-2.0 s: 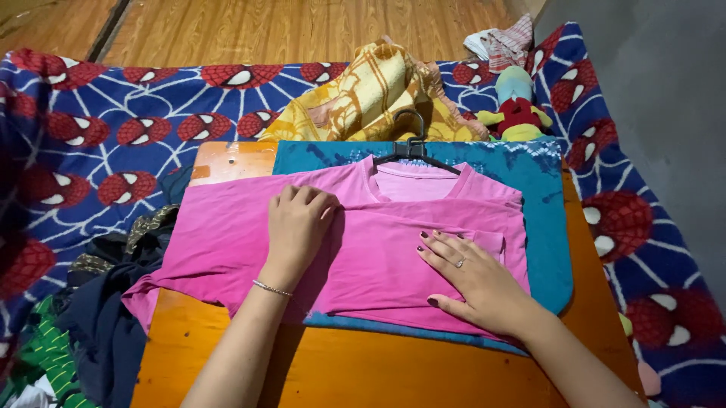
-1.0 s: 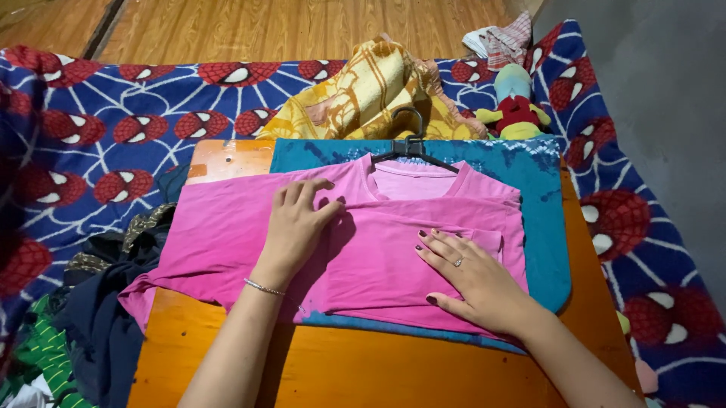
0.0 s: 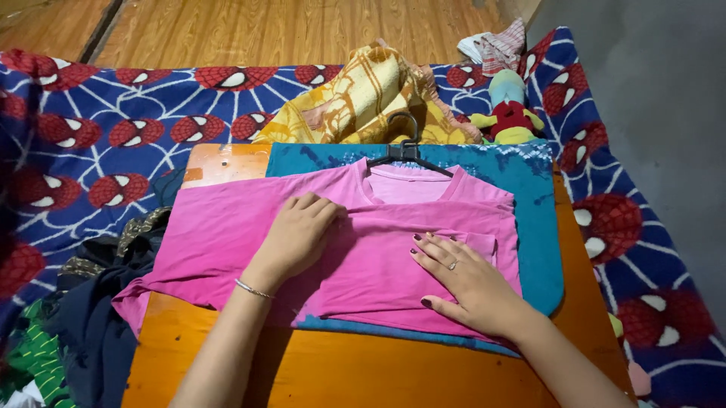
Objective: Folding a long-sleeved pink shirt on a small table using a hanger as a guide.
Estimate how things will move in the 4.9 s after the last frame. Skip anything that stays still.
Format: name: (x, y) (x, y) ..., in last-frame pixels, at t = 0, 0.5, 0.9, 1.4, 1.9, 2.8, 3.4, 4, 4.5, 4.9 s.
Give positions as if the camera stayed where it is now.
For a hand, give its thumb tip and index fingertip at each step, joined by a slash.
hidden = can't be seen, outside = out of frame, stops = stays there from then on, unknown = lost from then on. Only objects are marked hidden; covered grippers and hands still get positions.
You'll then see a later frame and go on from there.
left hand: (334, 229)/(342, 217) (333, 213)/(334, 199) (338, 214)/(326, 188) (326, 202)/(322, 189) (329, 200)/(316, 186) (379, 317)/(349, 213) (408, 285)/(406, 230) (413, 293)/(396, 217) (344, 253)/(315, 199) (304, 301)/(303, 279)

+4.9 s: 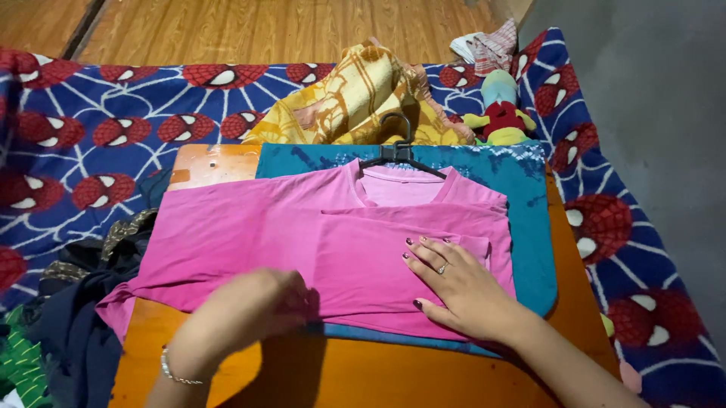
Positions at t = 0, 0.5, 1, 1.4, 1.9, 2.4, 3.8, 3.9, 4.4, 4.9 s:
pink long-sleeved shirt: (354, 250) (352, 253) (349, 254) (352, 252) (357, 252) (355, 252) (354, 254) (355, 254) (379, 258) (392, 256)
black plastic hanger: (396, 154) (396, 154) (396, 154) (396, 154) (396, 154) (396, 154) (396, 154) (396, 154) (416, 158) (427, 157)
folded teal garment: (501, 172) (501, 172) (501, 172) (501, 172) (501, 172) (501, 172) (501, 172) (501, 172) (520, 172) (520, 167)
left hand: (294, 305)/(293, 282) (305, 318)/(303, 297) (305, 312)/(306, 310) (332, 284)/(325, 275) (368, 291)/(345, 228) (371, 302)/(337, 223) (371, 303)/(334, 224) (371, 303)/(335, 224) (375, 316)/(355, 241) (231, 298)/(194, 219)
right hand: (418, 304)/(407, 257) (324, 216)/(331, 210) (314, 223)/(320, 211) (314, 221)/(321, 208) (336, 180)/(332, 171) (469, 181)/(437, 188) (409, 290)/(426, 234) (415, 288)/(431, 234) (462, 288)/(465, 235) (480, 283)/(479, 232)

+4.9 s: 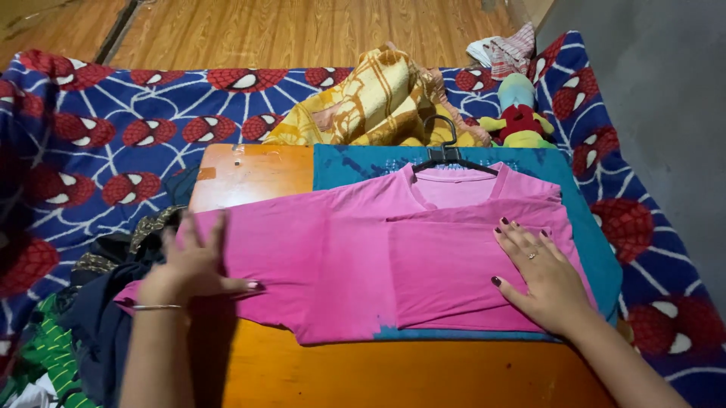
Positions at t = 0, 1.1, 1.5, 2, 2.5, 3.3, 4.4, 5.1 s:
pink long-sleeved shirt: (408, 254) (406, 252) (404, 250) (363, 244) (395, 246) (399, 246) stops
black plastic hanger: (445, 158) (440, 157) (440, 157) (391, 149) stops
folded teal garment: (539, 168) (541, 167) (541, 167) (513, 166) stops
left hand: (251, 291)/(218, 214) (144, 298)/(163, 298) (63, 273)/(104, 277) (42, 292)/(48, 261) (394, 321)/(388, 269) (296, 329)/(298, 240) (291, 333)/(297, 238) (344, 285)/(304, 208)
right hand: (497, 282)/(497, 232) (491, 280)/(493, 231) (485, 279)/(488, 230) (431, 269)/(437, 222) (528, 227)/(512, 214) (661, 210)/(635, 198) (674, 241)/(674, 227) (661, 222)/(666, 218)

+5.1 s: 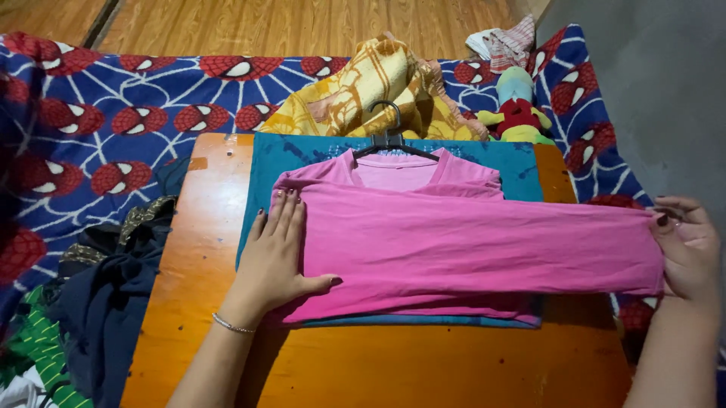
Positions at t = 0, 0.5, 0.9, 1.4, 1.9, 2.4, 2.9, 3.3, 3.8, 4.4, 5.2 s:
left hand: (337, 279)/(297, 200) (322, 249)/(295, 199) (318, 313)/(313, 197) (317, 299)/(301, 202) (313, 306)/(291, 196) (310, 309)/(295, 195) (316, 246)/(291, 195) (350, 244)/(339, 193) (337, 250)/(325, 210) (359, 317)/(345, 216) (360, 313)/(347, 218)
right hand: (655, 218)/(660, 214) (599, 236)/(611, 226) (412, 272)/(405, 234) (304, 272)/(289, 232) (351, 240)/(352, 188) (389, 300)/(355, 251) (393, 263)/(379, 214) (392, 263)/(377, 215) (395, 254)/(394, 223) (403, 274)/(391, 222) (563, 243)/(597, 234)

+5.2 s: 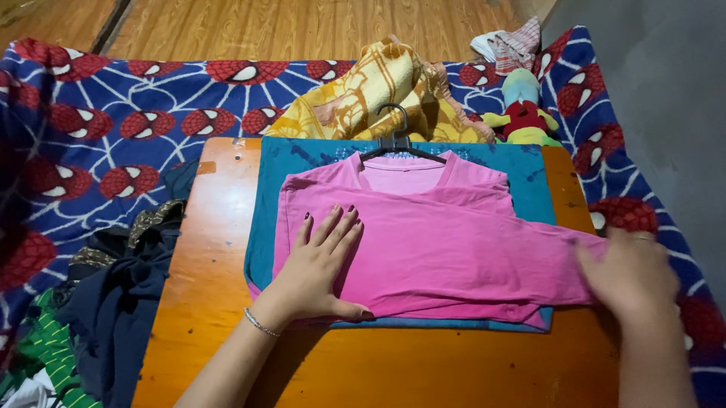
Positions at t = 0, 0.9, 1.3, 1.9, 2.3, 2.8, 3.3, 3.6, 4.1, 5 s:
left hand: (370, 318)/(357, 222) (368, 317)/(357, 223) (369, 317)/(357, 222) (364, 329)/(359, 220) (368, 317)/(375, 232) (423, 316)/(426, 303) (424, 301)/(457, 274) (410, 276)/(413, 222) (395, 262)/(407, 246) (360, 237)/(344, 187)
right hand: (574, 246)/(609, 238) (624, 258)/(633, 261) (616, 260)/(617, 260) (651, 238)/(648, 224) (616, 245)/(617, 229) (658, 228)/(667, 220) (663, 225)/(666, 223) (660, 228)/(666, 223) stops

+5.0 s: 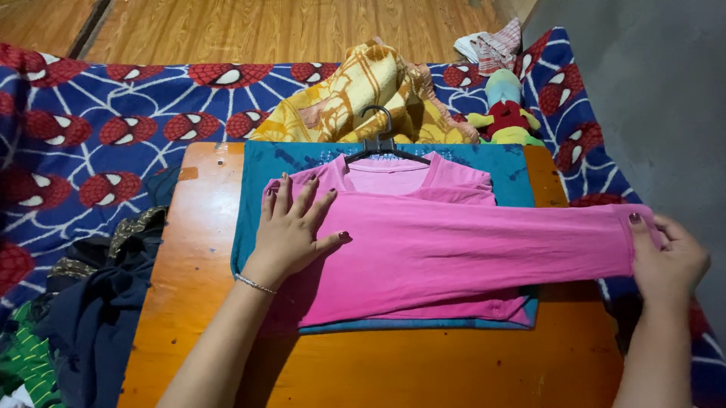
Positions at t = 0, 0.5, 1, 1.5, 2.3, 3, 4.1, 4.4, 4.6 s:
left hand: (347, 240)/(331, 190) (396, 269)/(405, 247) (452, 288)/(474, 253) (458, 291)/(479, 241) (354, 249)/(356, 197) (342, 231)/(323, 187) (452, 288)/(450, 229) (468, 311)/(471, 222) (474, 314)/(475, 220)

